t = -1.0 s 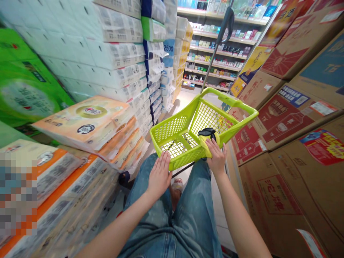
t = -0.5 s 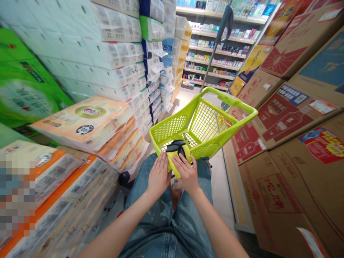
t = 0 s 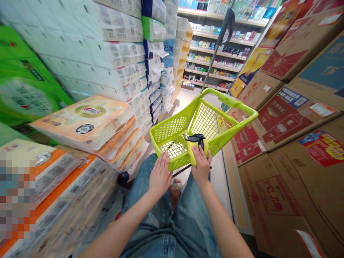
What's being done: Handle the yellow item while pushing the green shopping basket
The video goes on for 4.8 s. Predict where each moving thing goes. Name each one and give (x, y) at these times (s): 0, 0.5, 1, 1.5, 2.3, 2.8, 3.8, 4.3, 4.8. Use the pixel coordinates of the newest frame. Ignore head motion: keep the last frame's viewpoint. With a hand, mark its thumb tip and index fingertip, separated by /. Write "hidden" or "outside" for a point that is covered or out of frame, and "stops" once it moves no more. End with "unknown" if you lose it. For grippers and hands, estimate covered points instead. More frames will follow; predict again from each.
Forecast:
green plastic shopping basket cart: (197, 130) (197, 130) (197, 130) (197, 130) (196, 121) (185, 125) (180, 128) stops
yellow and black cleaning cloth: (197, 145) (204, 142) (179, 153) (209, 140) (194, 127) (184, 134) (206, 129) (229, 121) (198, 132)
right hand: (195, 161)/(191, 148) (204, 156)/(199, 145) (178, 171)/(171, 159) (209, 150)/(203, 140) (192, 133)/(186, 126) (180, 141)/(176, 133) (204, 145)/(198, 131) (226, 137)/(222, 122) (202, 146)/(192, 134)

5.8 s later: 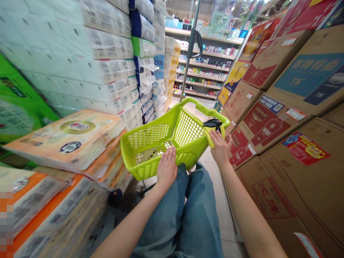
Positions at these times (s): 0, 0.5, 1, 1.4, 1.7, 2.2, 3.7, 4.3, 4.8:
yellow and black cleaning cloth: (214, 130) (183, 143) (202, 135) (190, 141) (210, 131) (202, 135) (200, 136) (187, 143) (192, 139)
right hand: (213, 145)/(207, 132) (187, 158)/(177, 147) (201, 150)/(194, 137) (195, 153)/(185, 143) (206, 145)/(201, 133) (205, 148)/(196, 137) (203, 150)/(194, 139) (189, 156)/(180, 146) (190, 153)/(184, 141)

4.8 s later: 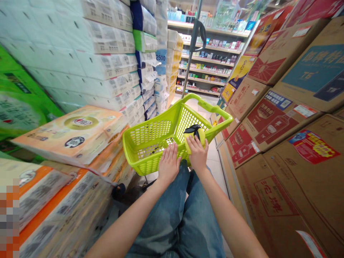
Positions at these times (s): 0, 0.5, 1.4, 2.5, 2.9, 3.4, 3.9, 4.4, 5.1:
yellow and black cleaning cloth: (195, 135) (214, 126) (209, 131) (185, 141) (215, 127) (196, 136) (193, 137) (215, 126) (216, 126)
right hand: (192, 150)/(186, 138) (215, 140)/(207, 129) (206, 146)/(201, 132) (188, 154)/(179, 144) (213, 142)/(208, 129) (201, 149)/(191, 139) (193, 153)/(185, 141) (215, 141)/(208, 129) (217, 140)/(210, 128)

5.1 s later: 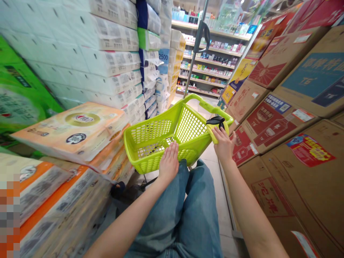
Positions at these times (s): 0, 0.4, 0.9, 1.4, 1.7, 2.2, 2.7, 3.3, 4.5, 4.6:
yellow and black cleaning cloth: (217, 127) (186, 141) (206, 132) (212, 129) (202, 134) (214, 128) (187, 140) (189, 139) (215, 127) (215, 127)
right hand: (217, 141)/(211, 129) (188, 154)/(179, 143) (202, 147)/(197, 134) (214, 142)/(206, 132) (200, 149)/(193, 136) (216, 142)/(208, 131) (190, 155)/(180, 144) (190, 154)/(182, 142) (215, 140)/(208, 129) (213, 141)/(207, 129)

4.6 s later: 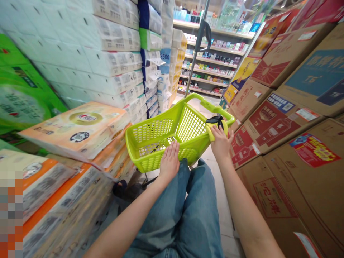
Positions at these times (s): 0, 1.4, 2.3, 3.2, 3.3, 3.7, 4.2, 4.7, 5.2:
yellow and black cleaning cloth: (217, 126) (215, 127) (197, 136) (186, 140) (187, 140) (215, 128) (207, 131) (186, 140) (208, 131)
right hand: (214, 140)/(208, 128) (212, 140)/(207, 128) (195, 148)/(189, 136) (186, 154)/(178, 142) (190, 153)/(181, 142) (211, 142)/(207, 128) (209, 144)/(201, 134) (187, 153)/(179, 142) (205, 144)/(200, 132)

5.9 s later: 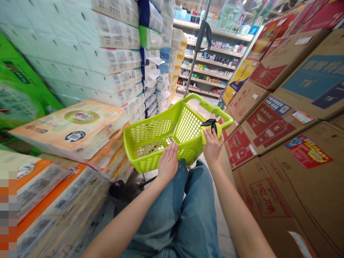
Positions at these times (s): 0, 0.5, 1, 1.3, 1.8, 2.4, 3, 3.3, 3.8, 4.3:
yellow and black cleaning cloth: (211, 130) (194, 138) (186, 141) (207, 132) (186, 141) (196, 136) (216, 127) (185, 141) (210, 130) (208, 131)
right hand: (208, 142)/(203, 130) (200, 150)/(190, 139) (186, 155)/(179, 143) (210, 145)/(202, 134) (186, 155)/(178, 143) (195, 149)/(189, 137) (214, 140)/(209, 127) (184, 154)/(177, 143) (206, 143)/(203, 130) (211, 144)/(204, 133)

